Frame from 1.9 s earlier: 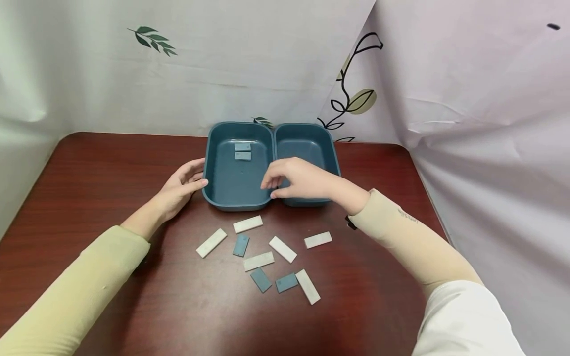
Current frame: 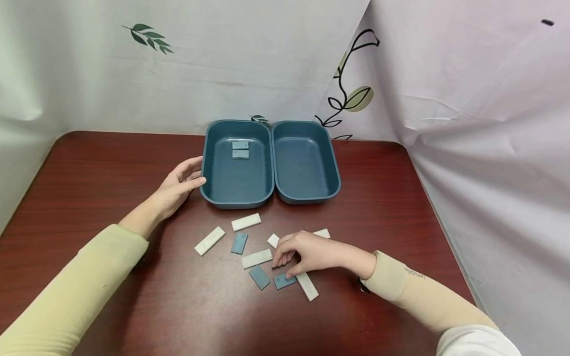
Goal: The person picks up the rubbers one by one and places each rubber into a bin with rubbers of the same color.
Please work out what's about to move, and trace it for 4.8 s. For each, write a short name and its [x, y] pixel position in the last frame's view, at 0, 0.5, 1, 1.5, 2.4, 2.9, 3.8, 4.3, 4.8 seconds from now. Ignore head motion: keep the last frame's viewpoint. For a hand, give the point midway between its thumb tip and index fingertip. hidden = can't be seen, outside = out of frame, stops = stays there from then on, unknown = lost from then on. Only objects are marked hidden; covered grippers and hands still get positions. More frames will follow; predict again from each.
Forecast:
blue rectangular rubber: [285, 281] [285, 281] [284, 280] [285, 281] [286, 281] [281, 267] [267, 228] [264, 205] [256, 188]
right hand: [276, 276] [276, 283] [277, 286] [276, 285] [277, 289] [274, 273] [259, 231] [255, 207] [246, 191]

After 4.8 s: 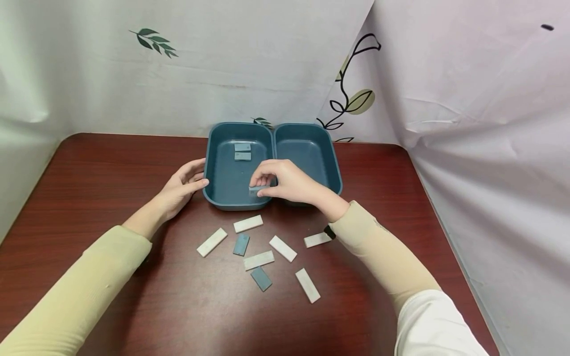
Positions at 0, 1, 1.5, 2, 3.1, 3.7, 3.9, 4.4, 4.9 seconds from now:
blue rectangular rubber: [258, 190] [248, 171] [244, 167] stops
right hand: [249, 192] [239, 169] [234, 165] stops

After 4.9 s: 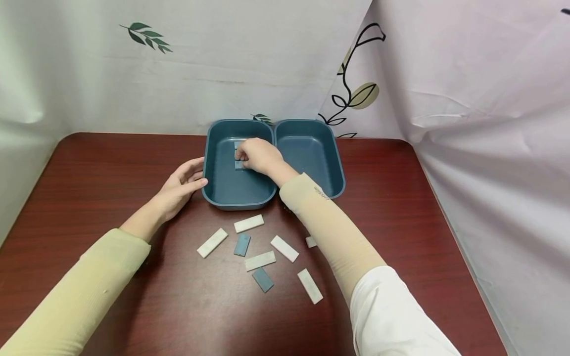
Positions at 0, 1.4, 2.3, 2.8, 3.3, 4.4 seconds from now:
right hand: [232, 161] [231, 151] [230, 165] [233, 194] [232, 218] [230, 244]

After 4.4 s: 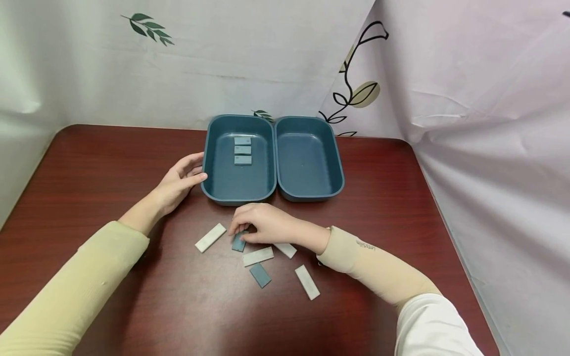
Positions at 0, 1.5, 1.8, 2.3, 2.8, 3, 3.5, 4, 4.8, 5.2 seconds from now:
blue rectangular rubber: [240, 241] [241, 241] [241, 241] [241, 241] [243, 241] [244, 241] [245, 240] [239, 229] [236, 204] [237, 186]
right hand: [229, 239] [229, 243] [230, 245] [231, 248] [233, 249] [234, 249] [235, 247] [228, 235] [225, 205] [226, 190]

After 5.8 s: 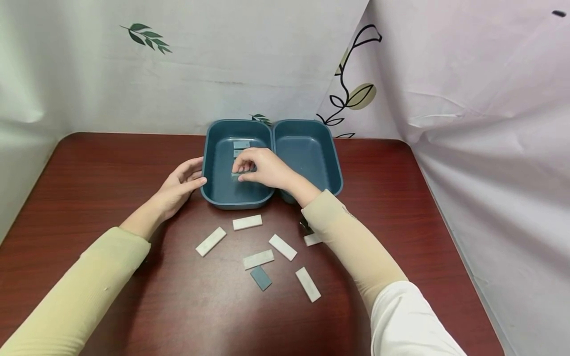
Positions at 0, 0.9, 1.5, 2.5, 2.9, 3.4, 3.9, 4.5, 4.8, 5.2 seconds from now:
right hand: [230, 176] [233, 172] [233, 173] [232, 171] [232, 171] [233, 170] [233, 172] [233, 172] [231, 171] [228, 159]

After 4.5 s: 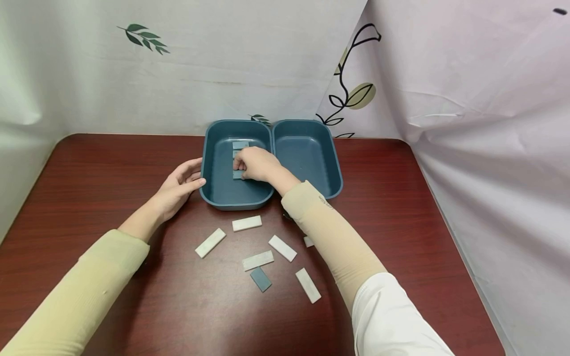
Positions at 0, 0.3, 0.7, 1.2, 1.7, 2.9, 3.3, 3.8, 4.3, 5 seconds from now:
right hand: [232, 173] [230, 171] [227, 160] [232, 156] [235, 176] [242, 237] [244, 254] [247, 271] [251, 281] [253, 285]

